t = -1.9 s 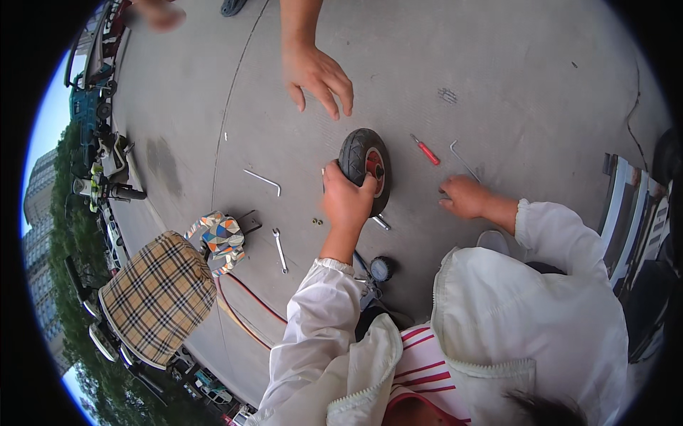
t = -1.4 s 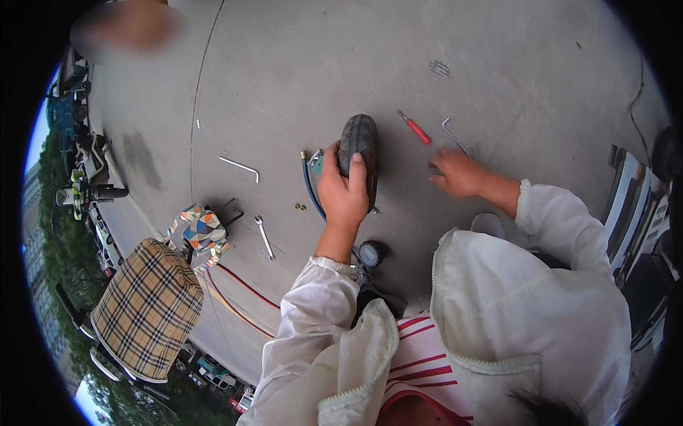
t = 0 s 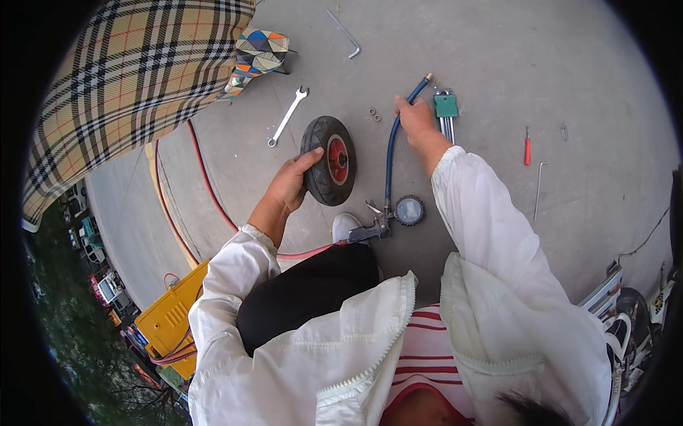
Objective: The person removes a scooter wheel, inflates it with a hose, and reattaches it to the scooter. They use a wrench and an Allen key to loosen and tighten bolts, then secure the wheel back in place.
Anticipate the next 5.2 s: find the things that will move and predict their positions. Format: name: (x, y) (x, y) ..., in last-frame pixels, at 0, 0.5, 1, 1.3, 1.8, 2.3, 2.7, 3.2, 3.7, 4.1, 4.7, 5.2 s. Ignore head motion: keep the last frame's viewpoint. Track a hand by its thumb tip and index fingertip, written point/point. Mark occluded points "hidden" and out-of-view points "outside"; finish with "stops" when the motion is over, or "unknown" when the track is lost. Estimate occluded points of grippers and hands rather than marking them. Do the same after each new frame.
small black tire wheel with red hub: (330, 161) (320, 163) (340, 165) (346, 165) (348, 165) (347, 167) (348, 166) (347, 166) (347, 164) stops
tire inflator with gauge and blue hose: (393, 204) (465, 211) (485, 189) (486, 187) (486, 191) (486, 192) (487, 192) (487, 191) (485, 190) stops
left hand: (317, 148)/(328, 154) (296, 141)/(311, 158) (322, 140)/(335, 158) (339, 145)/(344, 164) (344, 142)/(352, 163) (342, 147)/(351, 163) (343, 145)/(352, 162) (342, 146)/(336, 155) (342, 173)/(348, 154) (348, 170)/(361, 153) (354, 171)/(362, 161) (350, 164)/(357, 157)
right hand: (399, 92)/(402, 101) (450, 171)/(454, 170) (372, 169)/(369, 156) (370, 170)/(370, 162) (375, 174)/(384, 167) (369, 176)/(379, 172) (369, 174)/(377, 167) (368, 174)/(375, 164) (358, 171)/(367, 165) (358, 174)/(368, 164) (391, 174)/(398, 155) (461, 215)/(457, 203)

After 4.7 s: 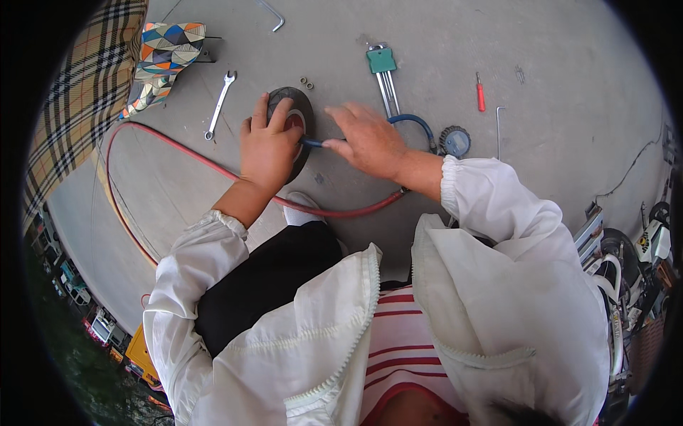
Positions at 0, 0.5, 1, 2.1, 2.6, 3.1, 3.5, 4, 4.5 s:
small black tire wheel with red hub: (291, 130) (287, 134) (288, 135) (288, 135) (287, 135) (288, 135) (288, 134) (283, 142) (284, 140)
left hand: (293, 144)/(299, 132) (287, 138)/(294, 129) (287, 138)/(294, 127) (286, 138)/(294, 128) (286, 136)/(294, 128) (287, 140)/(294, 127) (286, 139)/(296, 109) (278, 138)/(258, 115) (277, 154)/(265, 122)
right hand: (331, 140)/(337, 118) (419, 173)/(413, 161) (417, 176)/(415, 169) (417, 176)/(414, 167) (417, 175)/(415, 166) (368, 179)/(362, 150) (300, 140)/(309, 136) (433, 22)/(447, 5) (296, 148)/(293, 112)

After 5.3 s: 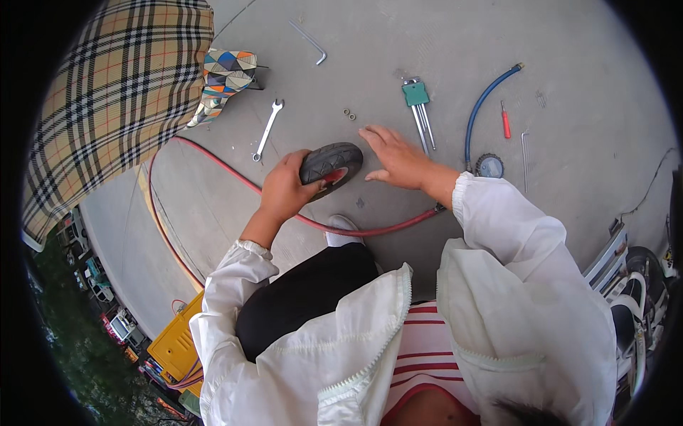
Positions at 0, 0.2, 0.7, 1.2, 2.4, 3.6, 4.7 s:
small black tire wheel with red hub: (331, 168) (304, 155) (316, 147) (327, 143) (303, 169) (322, 170) (318, 99)
tire inflator with gauge and blue hose: (475, 163) (475, 163) (478, 166) (476, 167) (280, 135) stops
long black axle bolt: hidden hidden hidden hidden hidden (332, 157) (333, 95)
left hand: (319, 179)/(309, 149) (298, 161)/(277, 125) (311, 147)/(287, 120) (320, 161)/(310, 123) (280, 188)/(289, 156) (298, 148)/(288, 146) (312, 88)/(305, 80)
right hand: (371, 170)/(367, 138) (469, 176)/(460, 152) (493, 181)/(487, 159) (445, 208)/(440, 201) (362, 173)/(365, 144) (350, 110)/(342, 104) outside

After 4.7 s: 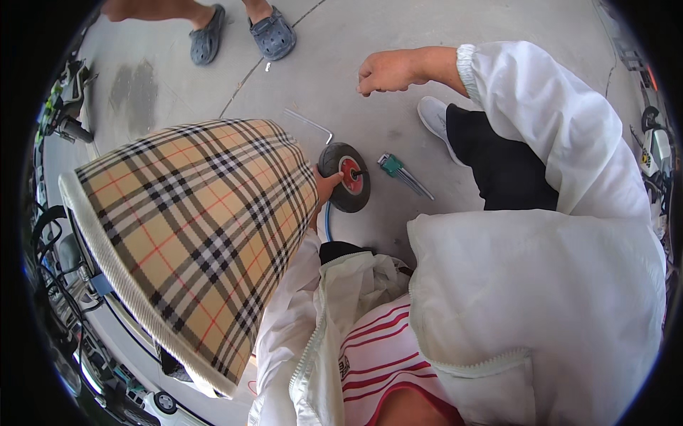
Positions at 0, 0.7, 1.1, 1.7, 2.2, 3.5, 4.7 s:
small black tire wheel with red hub: (346, 177) (373, 190) (375, 191) (350, 185) (342, 179) (340, 171) (340, 171)
long black axle bolt: (361, 173) (358, 179) (357, 182) (307, 150) (315, 133) (300, 137) (289, 148)
small metal spacer: hidden hidden hidden hidden hidden (302, 168) (289, 162)
left hand: (346, 173)/(330, 165) (378, 212)/(367, 184) (385, 213)/(374, 186) (359, 196)/(340, 194) (341, 194)/(342, 193) (302, 174)/(303, 171) (291, 165)/(289, 168)
right hand: (363, 91)/(372, 95) (367, 197)/(365, 193) (341, 182)/(342, 178) (302, 133)/(301, 139) (313, 117)/(313, 126) (301, 128)/(300, 135) (286, 141)/(295, 146)

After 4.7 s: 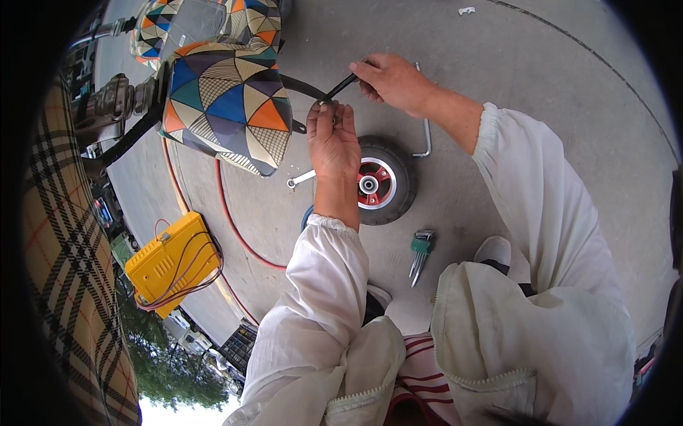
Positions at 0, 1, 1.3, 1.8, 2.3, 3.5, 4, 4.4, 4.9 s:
small black tire wheel with red hub: (376, 181) (366, 178) (366, 173) (353, 163) (353, 156) (353, 145) (332, 124) (330, 116) (325, 118)
left hand: (324, 106)/(321, 104) (351, 200)/(350, 190) (356, 181)/(348, 176) (344, 161)/(334, 167) (342, 148)/(332, 159) (335, 134)/(323, 146) (315, 124)/(301, 125) (306, 109)/(296, 112) (306, 112)/(296, 112)
right hand: (352, 68)/(359, 83) (354, 68)/(356, 74) (389, 88)/(392, 92) (374, 142)/(375, 119) (368, 134)/(358, 123) (336, 103)/(337, 94) (336, 104)/(334, 96) (335, 103)/(334, 92) (339, 89)/(332, 88)

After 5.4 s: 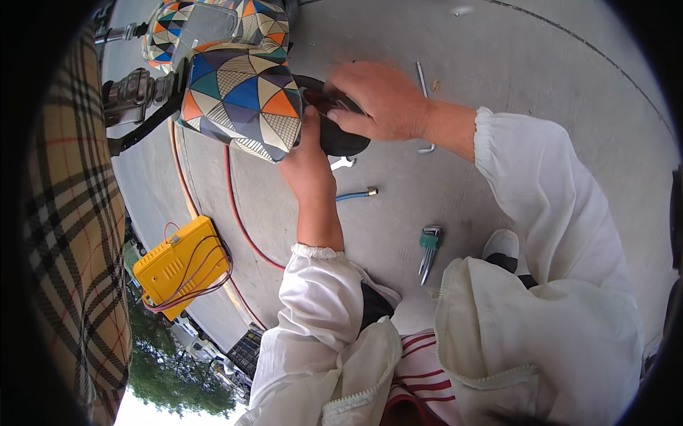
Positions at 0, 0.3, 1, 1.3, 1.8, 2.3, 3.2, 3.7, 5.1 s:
left hand: (310, 113)/(304, 111) (295, 124)/(304, 117) (325, 132)/(325, 123) (328, 126)/(331, 118) (327, 123)/(332, 117) (329, 123)/(334, 114) (328, 124)/(318, 109) (320, 122)/(319, 114) (312, 132)/(317, 123)
right hand: (343, 122)/(337, 93) (338, 151)/(336, 109) (347, 142)/(345, 108) (350, 140)/(345, 104) (348, 135)/(343, 103) (339, 121)/(334, 93) (335, 133)/(329, 99) (337, 148)/(337, 107) (346, 147)/(351, 109)

